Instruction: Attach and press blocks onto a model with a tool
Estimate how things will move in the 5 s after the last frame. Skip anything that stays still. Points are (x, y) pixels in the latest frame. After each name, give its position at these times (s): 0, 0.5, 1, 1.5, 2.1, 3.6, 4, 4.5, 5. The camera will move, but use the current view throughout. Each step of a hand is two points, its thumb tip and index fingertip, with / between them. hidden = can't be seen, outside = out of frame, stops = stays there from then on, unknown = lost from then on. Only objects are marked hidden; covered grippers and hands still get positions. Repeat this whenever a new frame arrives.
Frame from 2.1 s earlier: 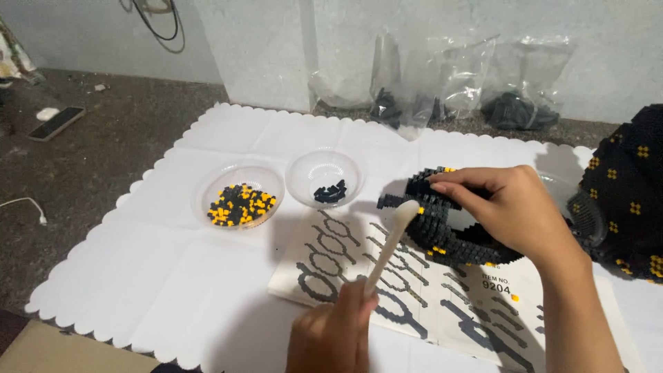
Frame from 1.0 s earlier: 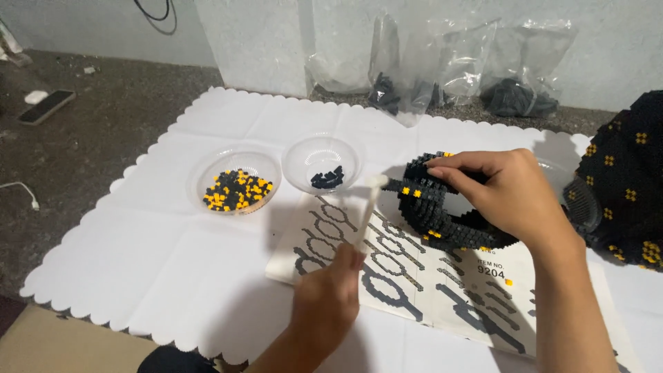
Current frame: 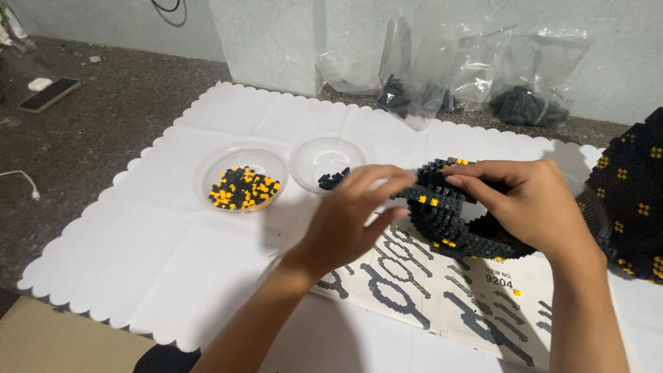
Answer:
small black block: hidden hidden hidden hidden hidden hidden (356, 196) (403, 186) (425, 195)
left hand: (405, 207)/(412, 178) (402, 203)/(407, 187) (401, 206)/(394, 188) (398, 207)/(392, 189) (398, 206)/(395, 186) (338, 198)/(350, 195) (359, 211)/(362, 193) (398, 193)/(402, 173) (412, 198)/(416, 192)
right hand: (456, 178)/(448, 177) (455, 178)/(444, 178) (453, 180)/(443, 179) (453, 179)/(445, 177) (455, 180)/(445, 178) (453, 181)/(444, 177) (454, 180)/(445, 176) (449, 184)/(438, 178) (429, 202)/(417, 185)

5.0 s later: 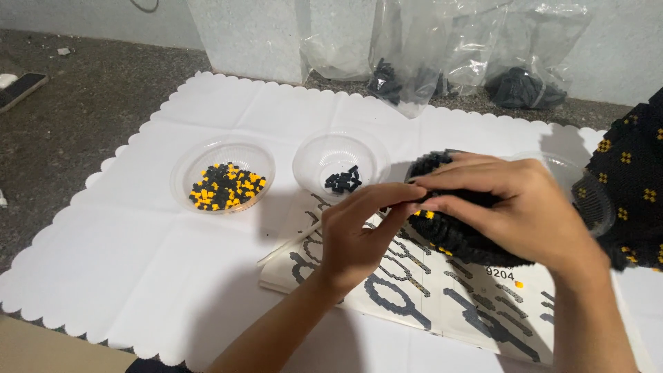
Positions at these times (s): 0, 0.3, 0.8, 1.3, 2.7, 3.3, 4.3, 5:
small white plastic mallet: (294, 240) (294, 240) (294, 240) (294, 240) (294, 240) (294, 240) (314, 245) (396, 241)
black and yellow hollow block model: (466, 212) (467, 212) (462, 200) (462, 195) (468, 195) (470, 194) (494, 209) (503, 214)
left hand: (410, 200)/(415, 192) (426, 219)/(410, 164) (420, 216)/(414, 193) (417, 213)/(415, 195) (417, 208)/(419, 190) (415, 206)/(418, 189) (320, 259)/(301, 230) (363, 280)/(357, 269)
right hand: (429, 204)/(415, 184) (434, 190)/(424, 177) (453, 208)/(444, 199) (445, 207)/(443, 209) (449, 204)/(441, 206) (455, 202)/(438, 207) (450, 219)/(447, 198) (450, 209)/(454, 182)

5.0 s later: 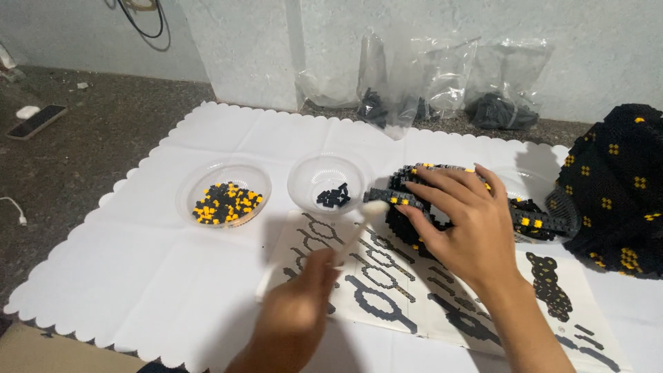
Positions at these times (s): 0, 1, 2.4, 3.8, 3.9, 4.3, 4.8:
small white plastic mallet: (356, 234) (356, 277) (378, 225) (354, 246) (285, 316) (386, 227) (383, 240)
left hand: (335, 274)/(332, 266) (309, 317)/(316, 310) (349, 278)/(346, 256) (332, 312)/(326, 300) (324, 334)/(324, 330) (360, 271)/(358, 272) (359, 286)/(366, 287)
right hand: (403, 207)/(407, 185) (409, 220)/(406, 177) (400, 225)/(402, 194) (398, 224)/(404, 187) (398, 223)/(404, 188) (399, 223)/(406, 192) (401, 228)/(406, 193)

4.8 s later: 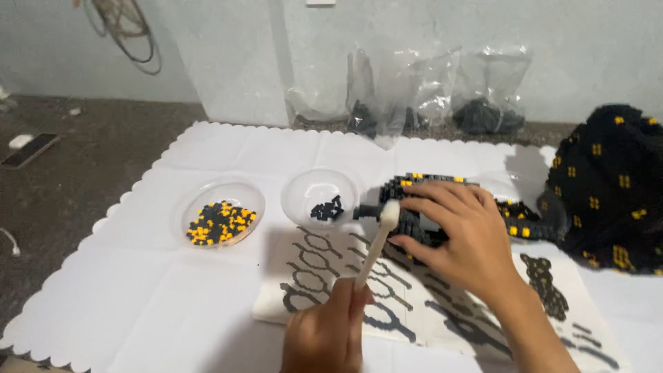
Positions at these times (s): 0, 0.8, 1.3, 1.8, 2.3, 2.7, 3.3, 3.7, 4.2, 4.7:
small white plastic mallet: (375, 249) (379, 234) (377, 231) (357, 192) (388, 185) (375, 141) (310, 308) (365, 233) (356, 225) (344, 224)
left hand: (356, 293)/(363, 294) (364, 290)/(370, 278) (355, 285)/(368, 270) (367, 238)/(364, 242) (387, 209)/(378, 198) (378, 204)/(364, 200) (336, 289)/(345, 300) (356, 281)/(359, 296) (347, 268)/(349, 294) (343, 273)/(344, 289)

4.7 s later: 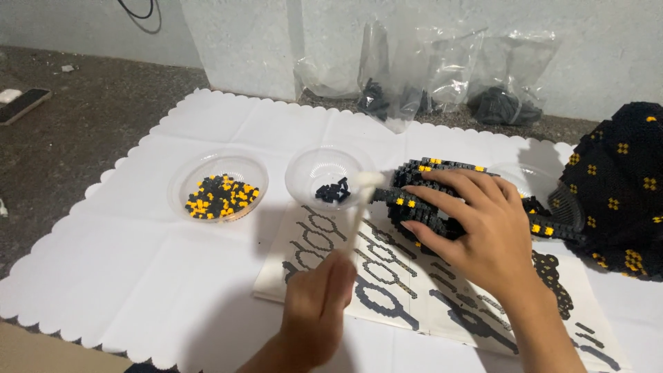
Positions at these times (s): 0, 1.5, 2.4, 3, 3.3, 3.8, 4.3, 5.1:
small white plastic mallet: (357, 218) (387, 231) (278, 243) (277, 253) stops
black and yellow hollow block model: (450, 206) (455, 207) (452, 202) (434, 196) (435, 198) (438, 199) (439, 201) (447, 203)
left hand: (352, 268)/(352, 285) (368, 269)/(363, 286) (269, 255)/(278, 237) (379, 198)/(388, 182) (375, 198)/(384, 175) (364, 203)/(365, 166) (322, 187)/(338, 186) (313, 189)/(331, 187)
right hand: (408, 222)/(407, 189) (408, 225)/(428, 163) (405, 218)/(408, 183) (399, 220)/(406, 178) (404, 234)/(414, 166) (451, 241)/(478, 185) (436, 227)/(463, 190) (450, 235)/(474, 197)

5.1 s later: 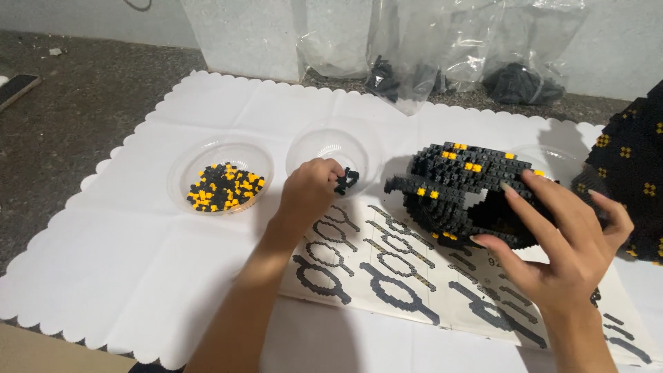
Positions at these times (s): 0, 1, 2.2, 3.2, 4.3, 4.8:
black and yellow hollow block model: (474, 197) (500, 200) (492, 201) stops
small black block: (341, 177) (477, 210) (460, 206) (465, 195) (473, 186) (466, 195)
left hand: (322, 179)/(340, 177) (464, 224)/(477, 202) (451, 215)/(450, 199) (455, 212)/(457, 194) (454, 210)/(463, 191) (458, 212)/(459, 189)
right hand: (478, 232)/(506, 191) (480, 226)/(481, 221) (474, 217)/(470, 212) (478, 213)/(467, 194) (482, 205)/(480, 184) (479, 204)/(481, 191)

